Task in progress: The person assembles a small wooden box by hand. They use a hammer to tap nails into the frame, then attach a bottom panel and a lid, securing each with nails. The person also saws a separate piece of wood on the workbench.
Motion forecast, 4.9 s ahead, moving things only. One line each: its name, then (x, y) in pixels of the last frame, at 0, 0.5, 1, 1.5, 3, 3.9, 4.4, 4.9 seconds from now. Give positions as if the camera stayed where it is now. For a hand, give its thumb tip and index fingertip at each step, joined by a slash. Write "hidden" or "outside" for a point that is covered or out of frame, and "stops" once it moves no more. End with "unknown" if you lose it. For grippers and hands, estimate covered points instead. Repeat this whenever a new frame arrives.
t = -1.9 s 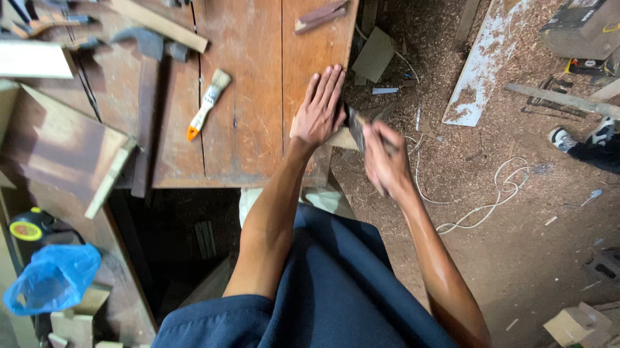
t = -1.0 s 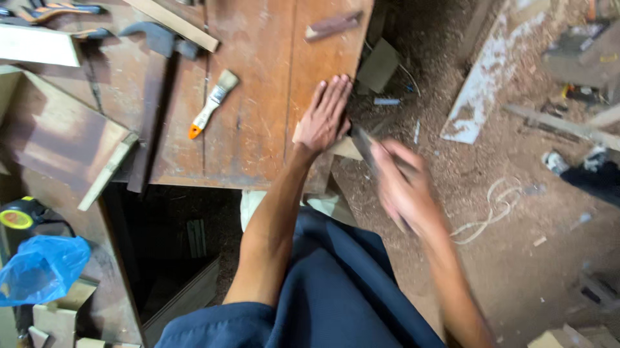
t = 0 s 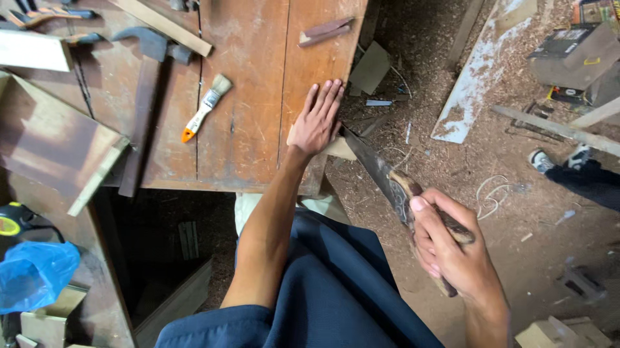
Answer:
hand saw with wooden handle: (389, 182) (366, 154) (353, 138) (359, 151) (353, 143) (356, 150) (348, 139) (353, 147)
small notched wood piece: (331, 145) (329, 143) (328, 144) (326, 143) (324, 142) stops
right hand: (416, 202)/(412, 222) (379, 159)/(376, 175) (352, 118)/(352, 133) (365, 155)/(354, 161) (363, 138)/(356, 157) (371, 149)/(368, 145) (343, 119)/(342, 136) (362, 150)/(359, 166)

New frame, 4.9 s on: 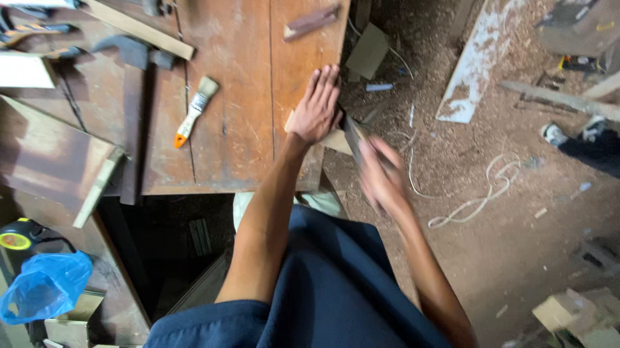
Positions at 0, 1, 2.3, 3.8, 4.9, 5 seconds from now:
hand saw with wooden handle: (356, 143) (386, 170) (386, 175) (362, 139) (407, 95) (416, 115)
right hand: (366, 145)/(363, 162) (414, 185)/(402, 200) (419, 206)/(412, 223) (369, 134)/(357, 145) (442, 104)/(437, 120) (407, 124)/(412, 132)

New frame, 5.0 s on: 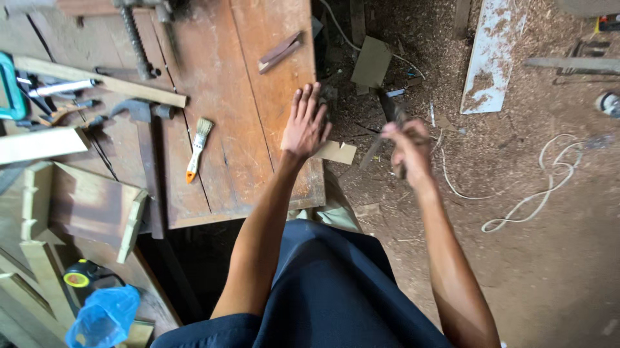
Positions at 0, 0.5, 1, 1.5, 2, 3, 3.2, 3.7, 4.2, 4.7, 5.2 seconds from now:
hand saw with wooden handle: (393, 121) (365, 168) (343, 117) (274, 83) stops
small notched wood piece: (325, 149) (316, 144) (247, 193) (185, 223) (172, 211) (109, 160) (110, 153) (123, 162) (123, 165) (136, 165) (143, 167)
small open wooden box: (87, 208) (87, 208) (87, 208) (87, 208) (87, 208) (122, 195) (127, 186) (129, 192) (126, 194) (131, 195) (141, 193)
left hand: (331, 125)/(322, 105) (334, 152)/(317, 126) (253, 187)/(244, 193) (182, 212)/(192, 216) (192, 205)/(198, 212) (98, 158)/(72, 144) (104, 144)/(83, 129) (101, 145)/(86, 120) (100, 151)/(93, 134) (106, 155)/(108, 139) (100, 154)/(111, 133)
right hand: (389, 131)/(397, 138) (343, 163)/(358, 163) (300, 174)/(315, 184) (272, 173)/(247, 151) (212, 225)/(195, 203) (144, 165)/(137, 149) (145, 165)/(137, 144) (164, 174)/(168, 165) (159, 178)/(162, 168) (181, 178)/(168, 162) (183, 178)/(173, 162)

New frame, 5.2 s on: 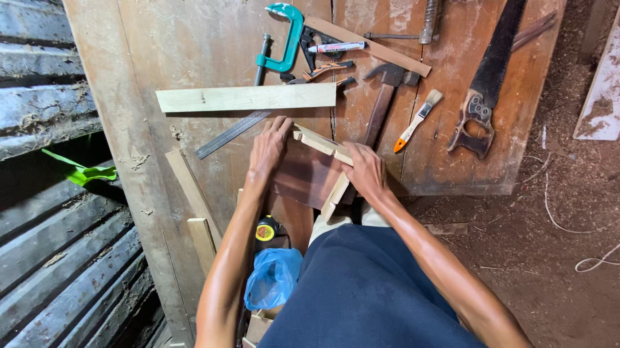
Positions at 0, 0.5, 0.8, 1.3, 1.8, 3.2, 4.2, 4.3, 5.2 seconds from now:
small notched wood piece: (321, 145) (312, 134) (312, 134) (322, 132) (320, 124) (323, 123) (309, 122) (314, 121) (316, 121)
small open wooden box: (304, 172) (305, 166) (308, 167) (326, 164) (326, 158) (329, 157) (323, 150) stops
claw hammer: (379, 112) (378, 127) (403, 142) (402, 162) (401, 165) (399, 159) (341, 148) (341, 154) (336, 161)
left hand: (271, 134)/(287, 116) (265, 134)/(271, 114) (272, 136)/(277, 124) (323, 145)/(311, 119) (326, 119)/(334, 113) (325, 122)/(330, 100) (290, 147)/(280, 142) stops
right hand: (344, 162)/(346, 143) (355, 160)/(373, 151) (395, 168)/(398, 162) (411, 187)/(414, 193) (409, 196)/(413, 202) (402, 185)/(400, 195) (356, 175)/(360, 179) (352, 175)/(358, 179) (341, 181)/(351, 185)

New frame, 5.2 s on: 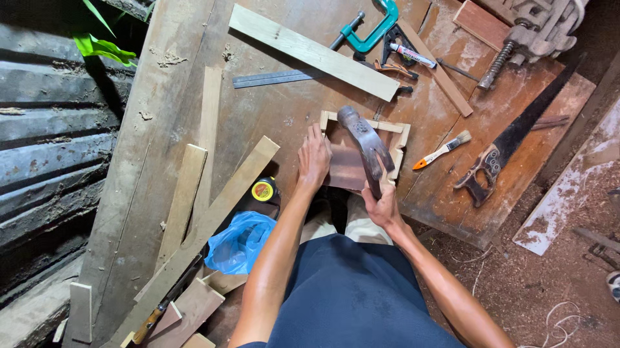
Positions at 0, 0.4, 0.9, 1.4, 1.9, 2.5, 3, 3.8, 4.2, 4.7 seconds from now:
small notched wood piece: (366, 124) (363, 121) (361, 125) (353, 126) (361, 132) (378, 135) (399, 152) (388, 159) (392, 154) (383, 162)
small open wooden box: (359, 155) (358, 153) (357, 158) (352, 160) (346, 159) (347, 148) (366, 145) (359, 139) (361, 135) (384, 144)
claw hammer: (371, 166) (370, 162) (419, 189) (416, 206) (425, 210) (386, 194) (396, 177) (397, 174) (417, 176) (430, 184)
left hand: (325, 136)/(319, 131) (325, 136)/(317, 129) (373, 138)/(379, 110) (372, 133)/(375, 127) (376, 156)/(379, 131) (347, 195)/(346, 180) (339, 188)/(339, 182) (325, 165)/(312, 146) (332, 153)/(316, 158) (355, 175)/(338, 164)
right hand: (364, 186)/(369, 194) (374, 193)/(380, 204) (408, 217)/(404, 227) (416, 233)/(417, 247) (441, 238)/(442, 239) (408, 205)/(421, 193) (421, 188)/(437, 175) (419, 189)/(435, 182) (432, 195)/(453, 199) (451, 207)/(458, 206)

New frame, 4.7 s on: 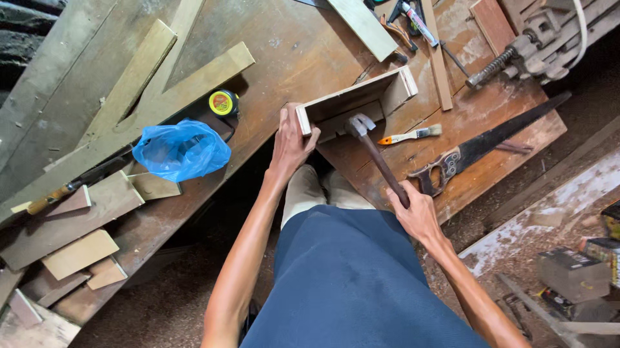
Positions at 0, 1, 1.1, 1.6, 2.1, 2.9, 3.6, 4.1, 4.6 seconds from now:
small notched wood piece: (347, 122) (384, 125) (384, 126) (374, 131) (378, 124) (378, 120) (360, 101) stops
small open wooden box: (355, 104) (374, 119) (375, 121) (371, 124) (373, 122) (343, 88) (341, 67) stops
claw hammer: (381, 164) (351, 167) (355, 173) (393, 163) (373, 174) (399, 174) (377, 182) (376, 163) (375, 152)
left hand: (315, 126)/(302, 107) (329, 151)/(321, 126) (325, 152)/(322, 127) (326, 154)/(316, 132) (321, 155)/(318, 129) (309, 107)/(298, 97) (323, 107)/(297, 77) (329, 133)/(312, 98) (321, 132)/(314, 102)
right hand: (391, 192)/(397, 194) (364, 185)/(365, 180) (366, 187)/(367, 182) (389, 182)/(387, 186) (375, 188)/(373, 186) (390, 200)/(388, 210) (378, 203)/(379, 201) (380, 186)/(382, 188) (388, 174)/(387, 176)

